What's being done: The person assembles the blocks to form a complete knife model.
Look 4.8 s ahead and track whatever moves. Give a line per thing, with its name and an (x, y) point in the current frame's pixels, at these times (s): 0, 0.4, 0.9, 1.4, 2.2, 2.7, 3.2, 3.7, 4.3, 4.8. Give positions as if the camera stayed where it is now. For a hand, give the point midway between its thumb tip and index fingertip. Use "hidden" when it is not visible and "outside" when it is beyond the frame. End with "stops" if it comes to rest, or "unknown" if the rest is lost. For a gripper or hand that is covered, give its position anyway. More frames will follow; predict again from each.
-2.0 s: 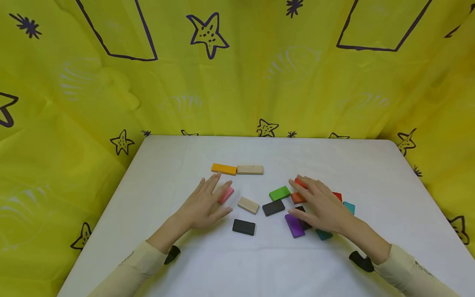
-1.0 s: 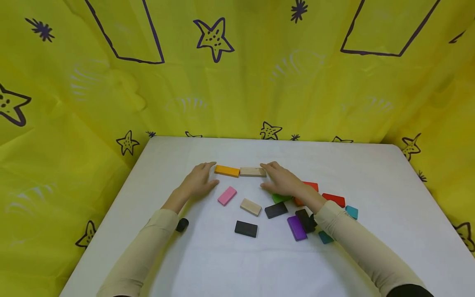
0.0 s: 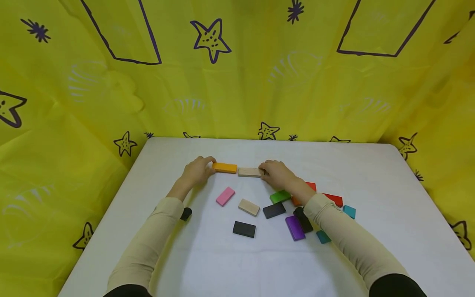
right hand: (264, 176) (265, 176) (267, 175) (266, 174) (272, 169) (297, 174) (312, 180) (318, 186) stops

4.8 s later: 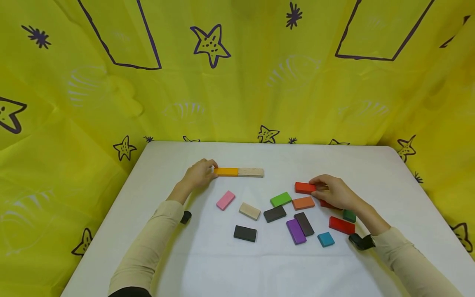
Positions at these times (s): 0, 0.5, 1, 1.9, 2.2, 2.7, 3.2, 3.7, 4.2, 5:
short red block: (305, 188) (296, 181) (284, 176) (274, 173) stops
right hand: (315, 189) (306, 183) (293, 178) (283, 174) (282, 173) (281, 173) (287, 172) (292, 191) (291, 202) (288, 200)

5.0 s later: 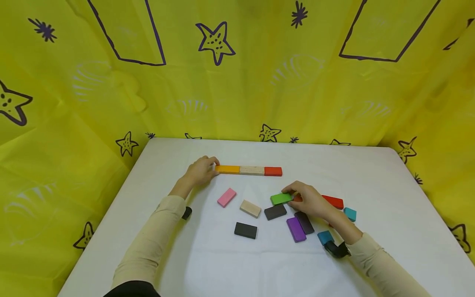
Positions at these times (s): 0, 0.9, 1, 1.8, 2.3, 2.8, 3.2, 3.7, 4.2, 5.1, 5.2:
green block: (281, 198) (283, 193) (284, 192) (293, 177) (292, 172) stops
right hand: (290, 198) (292, 194) (293, 192) (302, 179) (301, 174) (299, 173) (297, 173) (304, 172) (311, 188) (312, 204) (312, 204)

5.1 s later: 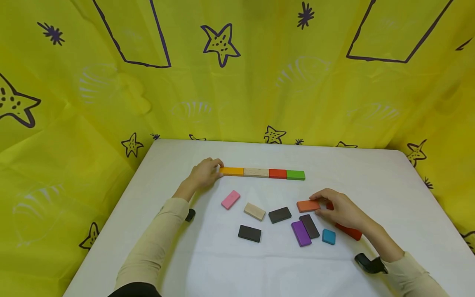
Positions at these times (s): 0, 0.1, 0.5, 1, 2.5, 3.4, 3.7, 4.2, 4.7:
salmon-orange block: (308, 205) (307, 206) (306, 205) (308, 201) (317, 178) (313, 176) stops
right hand: (318, 207) (317, 207) (316, 208) (317, 203) (325, 180) (321, 177) (321, 177) (320, 177) (312, 187)

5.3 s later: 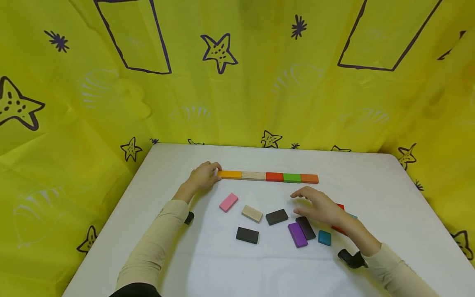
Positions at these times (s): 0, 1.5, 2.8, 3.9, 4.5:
dark gray block: (277, 217) (276, 216) (266, 191) (265, 186) (265, 184)
right hand: (297, 205) (285, 216) (275, 191) (274, 188) (274, 187)

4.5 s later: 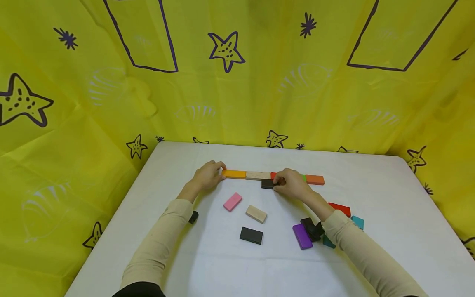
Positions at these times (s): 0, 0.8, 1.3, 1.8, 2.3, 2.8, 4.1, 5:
short natural wood block: (256, 214) (256, 214) (256, 214) (257, 213) (257, 213) (258, 214) (283, 198) (289, 188)
right hand: (279, 187) (273, 196) (268, 211) (266, 219) (265, 217) (269, 216) (292, 201) (298, 192)

